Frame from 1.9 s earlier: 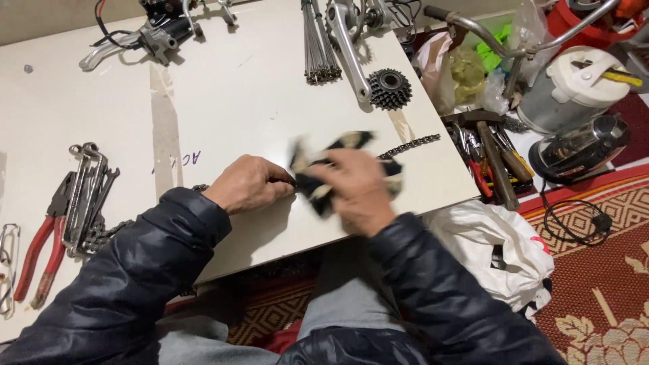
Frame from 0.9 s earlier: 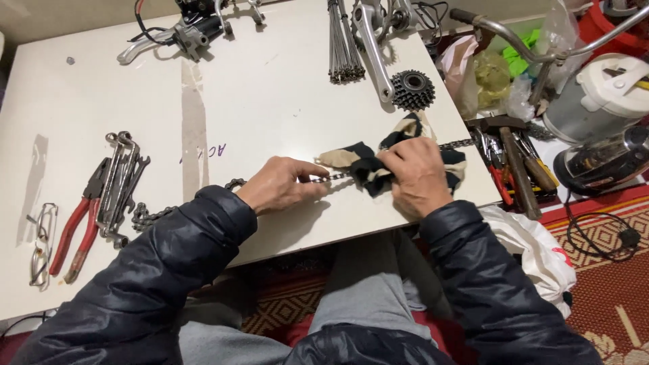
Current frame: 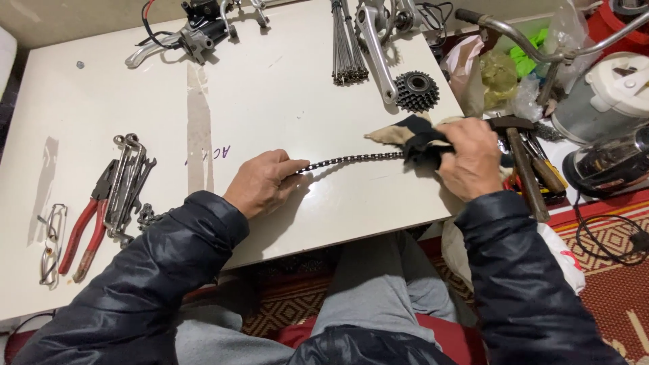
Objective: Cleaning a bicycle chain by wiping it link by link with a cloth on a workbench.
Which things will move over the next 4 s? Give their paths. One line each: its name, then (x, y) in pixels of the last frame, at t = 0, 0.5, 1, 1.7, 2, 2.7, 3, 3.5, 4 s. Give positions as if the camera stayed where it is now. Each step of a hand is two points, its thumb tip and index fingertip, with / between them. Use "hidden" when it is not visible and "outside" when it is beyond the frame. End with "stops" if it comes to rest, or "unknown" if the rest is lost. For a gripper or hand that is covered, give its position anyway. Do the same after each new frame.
metal bicycle chain: (324, 163) (430, 152) (331, 177) (330, 177) (334, 175) (333, 178) (410, 159) (330, 180) (330, 175)
black and beige cloth: (431, 144) (355, 160) (431, 145) (419, 157) (423, 160) (430, 153) (346, 164) (407, 156) (410, 155)
left hand: (303, 176)/(305, 166) (305, 178)/(310, 177) (314, 178)/(316, 176) (316, 177)/(319, 175) (315, 175)/(318, 173) (315, 177)/(319, 174) (310, 181)/(309, 184) (313, 179)/(317, 175) (315, 188)/(314, 178)
right hand: (448, 151)/(438, 131) (340, 184)/(320, 167) (439, 164)/(416, 132) (435, 174)/(417, 152) (396, 178)/(391, 154) (440, 168)/(428, 148) (332, 183)/(317, 171) (404, 179)/(382, 158) (403, 177)/(385, 158)

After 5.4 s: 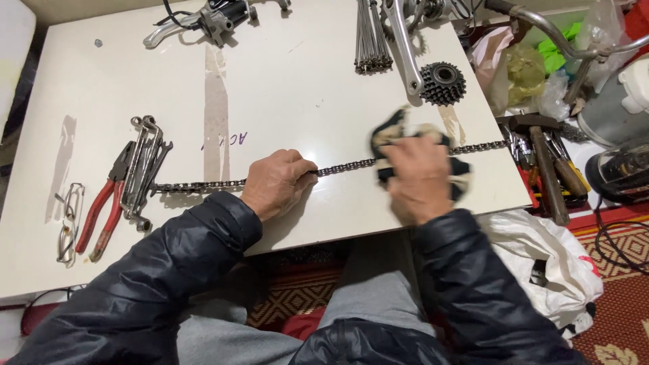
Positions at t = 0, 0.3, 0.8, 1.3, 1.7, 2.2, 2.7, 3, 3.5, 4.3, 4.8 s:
metal bicycle chain: (332, 170) (319, 172) (332, 171) (332, 172) (331, 171) (424, 159) (327, 173) (422, 155) (326, 173) stops
black and beige cloth: (416, 152) (365, 157) (420, 151) (411, 157) (400, 154) (351, 161) (400, 153) (345, 159) (388, 154) (397, 151) (396, 149)
left hand: (314, 174)/(313, 171) (313, 176)/(313, 170) (315, 177)/(315, 170) (312, 178)/(313, 172) (313, 178)/(313, 171) (309, 176)/(308, 172) (312, 179)/(311, 173) (311, 179)/(310, 172) (310, 180)/(309, 170) (301, 180)/(301, 174) (299, 180)/(301, 174)
right hand: (400, 179)/(382, 151) (360, 182)/(337, 161) (404, 177)/(384, 154) (413, 180)/(392, 157) (393, 180)/(373, 156) (331, 186)/(323, 178) (396, 165)/(391, 155) (321, 197)/(318, 164) (372, 167)/(364, 158) (377, 169)/(376, 155) (385, 167)/(381, 154)

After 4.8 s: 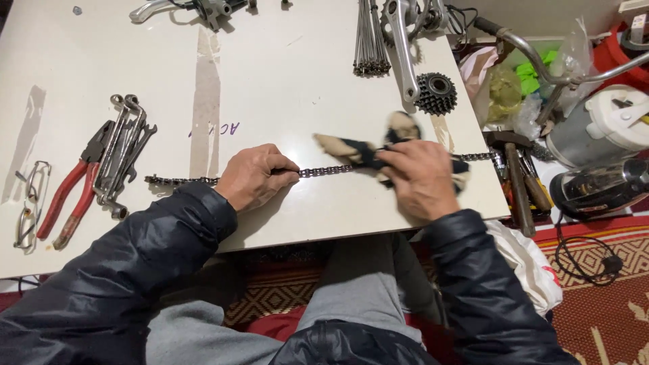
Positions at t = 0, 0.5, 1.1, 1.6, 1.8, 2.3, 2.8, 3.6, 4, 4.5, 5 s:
metal bicycle chain: (322, 171) (413, 157) (322, 171) (317, 171) (322, 170) (412, 158) (323, 170) (317, 171) (293, 175) (314, 171) (313, 171)
black and beige cloth: (393, 152) (336, 155) (385, 150) (381, 153) (407, 150) (333, 155) (400, 151) (373, 149) (333, 155) (360, 152) (372, 152)
left hand: (294, 176)/(296, 169) (293, 173)/(295, 168) (294, 174)/(297, 169) (294, 175)/(296, 169) (294, 175)/(296, 167) (292, 175)/(295, 168) (297, 177)/(297, 167) (285, 178)/(286, 171) stops
right hand: (381, 169)/(378, 156) (310, 176)/(309, 162) (360, 168)/(360, 154) (368, 171)/(368, 159) (399, 165)/(398, 153) (310, 180)/(311, 164) (390, 163)/(388, 151) (356, 166)/(354, 154) (320, 173)/(317, 162) (344, 167)/(340, 154) (368, 168)/(364, 155)

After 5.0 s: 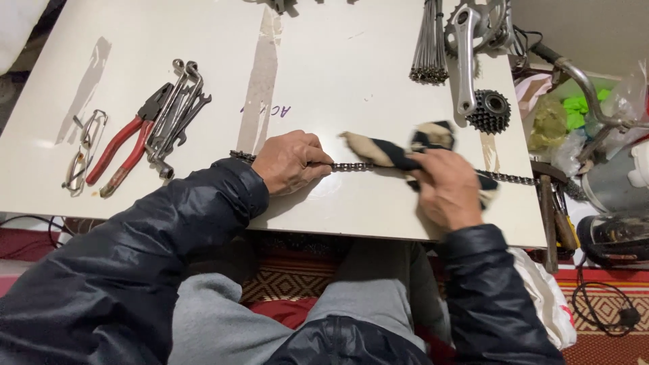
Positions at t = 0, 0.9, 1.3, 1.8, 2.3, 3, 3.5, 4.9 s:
metal bicycle chain: (357, 166) (351, 168) (356, 168) (349, 164) (349, 162) (313, 156) (321, 159) (337, 158)
black and beige cloth: (421, 157) (415, 156) (421, 158) (420, 155) (420, 154) (384, 152) (378, 148) (394, 157)
left hand: (330, 170)/(330, 163) (316, 169)/(312, 159) (281, 164)/(294, 156) (268, 158)/(272, 149) (271, 149)/(269, 151) (274, 151)/(273, 151) stops
right hand: (413, 172)/(412, 159) (398, 169)/(396, 161) (408, 170)/(405, 160) (407, 168)/(407, 159) (406, 164)/(404, 156) (372, 165)/(374, 152) (350, 159)/(349, 149) (372, 176)/(385, 148)

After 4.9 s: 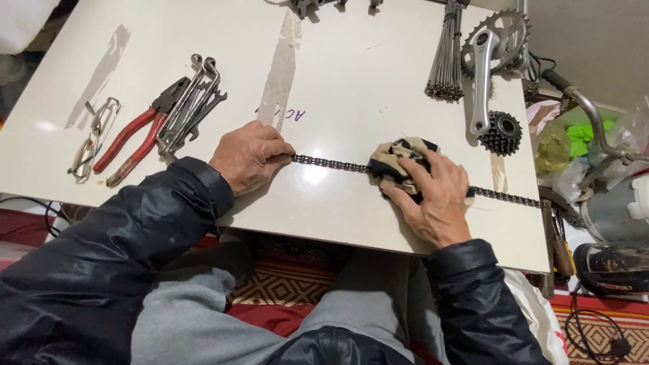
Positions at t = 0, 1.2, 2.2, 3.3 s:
metal bicycle chain: (350, 166) (387, 172) (458, 184) (326, 163)
black and beige cloth: (408, 170) (462, 183) (389, 166) (388, 164)
right hand: (385, 188)/(400, 160) (460, 193)/(451, 178) (373, 174)/(364, 160) (360, 181)/(361, 160)

